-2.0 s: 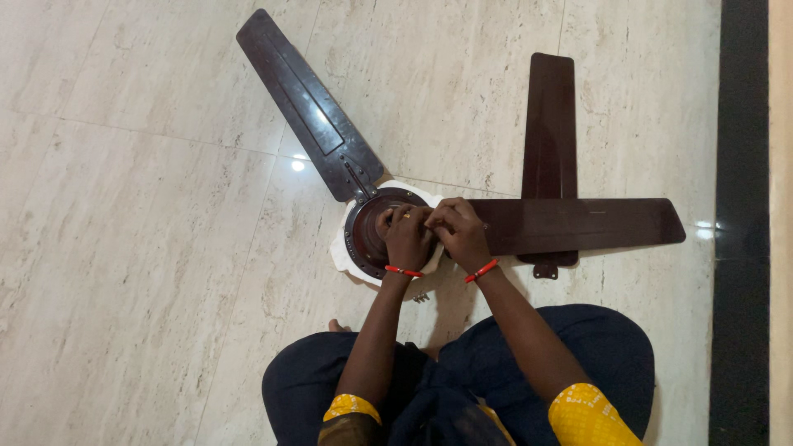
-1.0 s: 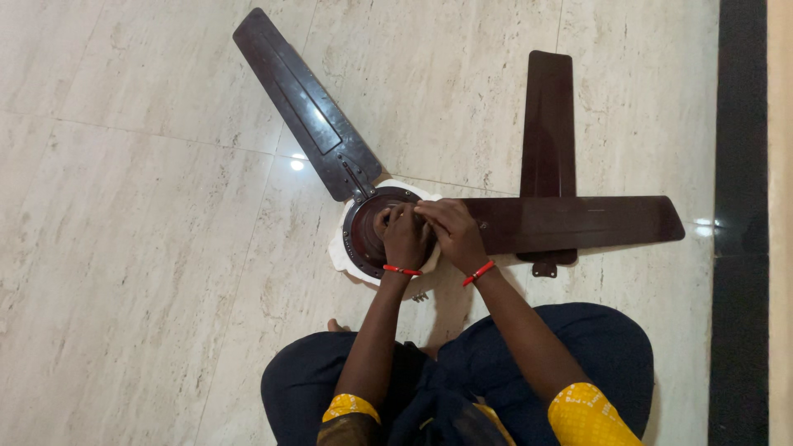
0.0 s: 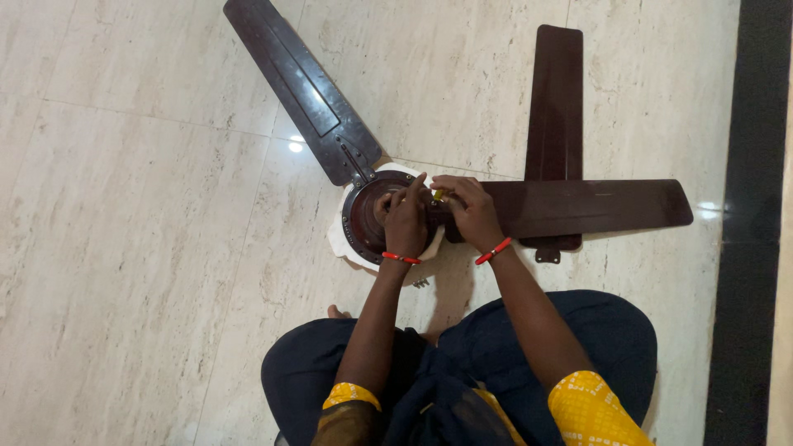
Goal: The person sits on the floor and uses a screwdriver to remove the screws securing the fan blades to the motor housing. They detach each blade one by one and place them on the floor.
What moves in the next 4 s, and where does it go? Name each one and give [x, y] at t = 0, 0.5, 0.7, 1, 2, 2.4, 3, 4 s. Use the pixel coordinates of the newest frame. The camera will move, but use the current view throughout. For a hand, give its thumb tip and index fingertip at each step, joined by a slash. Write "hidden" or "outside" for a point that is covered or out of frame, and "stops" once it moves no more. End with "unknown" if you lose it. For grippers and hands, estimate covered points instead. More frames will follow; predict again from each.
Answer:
yellow-handled screwdriver: [437, 196] [446, 196] [476, 195] [533, 263] [503, 238] [508, 249] [511, 259] [560, 255]
left hand: [420, 207]/[423, 173] [414, 218]/[413, 194] [410, 230]/[409, 210] [439, 213]/[439, 197] [440, 211]/[439, 213] [414, 261]/[413, 256] [409, 261]/[411, 261] [455, 240]/[463, 215]
right hand: [446, 198]/[435, 183] [452, 198]/[446, 185] [487, 194]/[482, 182] [543, 240]/[542, 229] [512, 214]/[511, 205] [510, 229]/[510, 220] [507, 243]/[505, 233] [572, 216]/[567, 208]

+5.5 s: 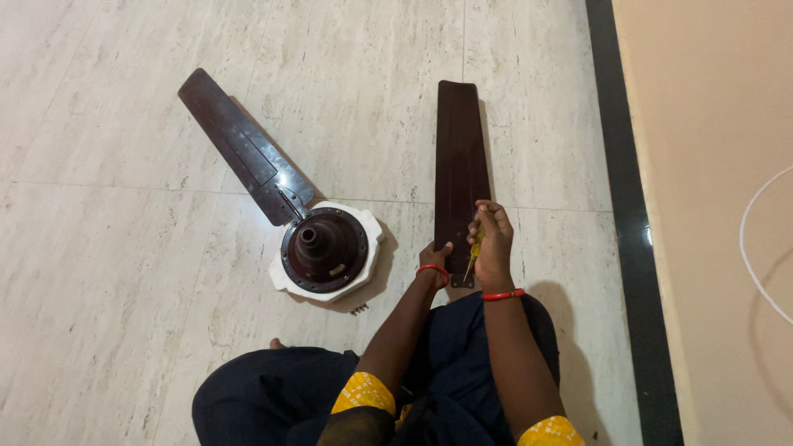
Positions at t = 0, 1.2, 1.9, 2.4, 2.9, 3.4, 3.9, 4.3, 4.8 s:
yellow-handled screwdriver: [475, 251] hidden hidden hidden [421, 251] [432, 280] hidden hidden hidden
brown fan motor with attached blade: [323, 249] [334, 250] [341, 250] [335, 248] [328, 245] [333, 248] [334, 245] [334, 247] [325, 239]
white foam base: [325, 253] [336, 253] [341, 253] [334, 252] [328, 249] [334, 251] [336, 248] [336, 251] [327, 243]
left hand: [451, 241]/[449, 238] [339, 265]/[296, 265] [324, 276]/[309, 298] [324, 275]/[306, 289] [304, 269]/[285, 263] [301, 263]/[281, 251] [321, 282]/[307, 278] [326, 289]/[300, 280] [291, 265]/[279, 250]
right hand: [481, 207]/[477, 205] [421, 240]/[416, 230] [379, 239]/[375, 212] [372, 225]/[362, 208] [383, 247]/[371, 224] [392, 275]/[387, 245] [381, 268]/[388, 246] [377, 271]/[388, 249] [368, 285]/[374, 256]

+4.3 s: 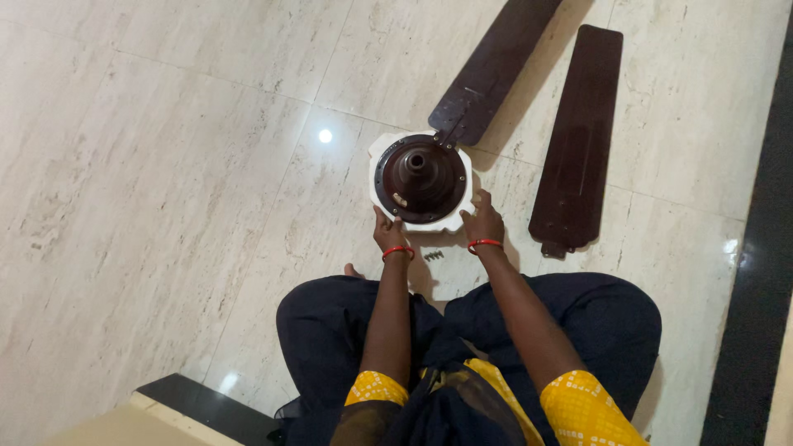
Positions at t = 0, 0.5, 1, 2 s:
yellow-handled screwdriver: hidden hidden [463, 278] [496, 246]
left hand: [400, 218]/[376, 203] [371, 186]/[362, 168] [368, 178]/[360, 163] [380, 186]/[362, 179]
right hand: [460, 212]/[477, 191] [448, 224]/[462, 195] [439, 239]/[456, 202] [502, 186]/[503, 199]

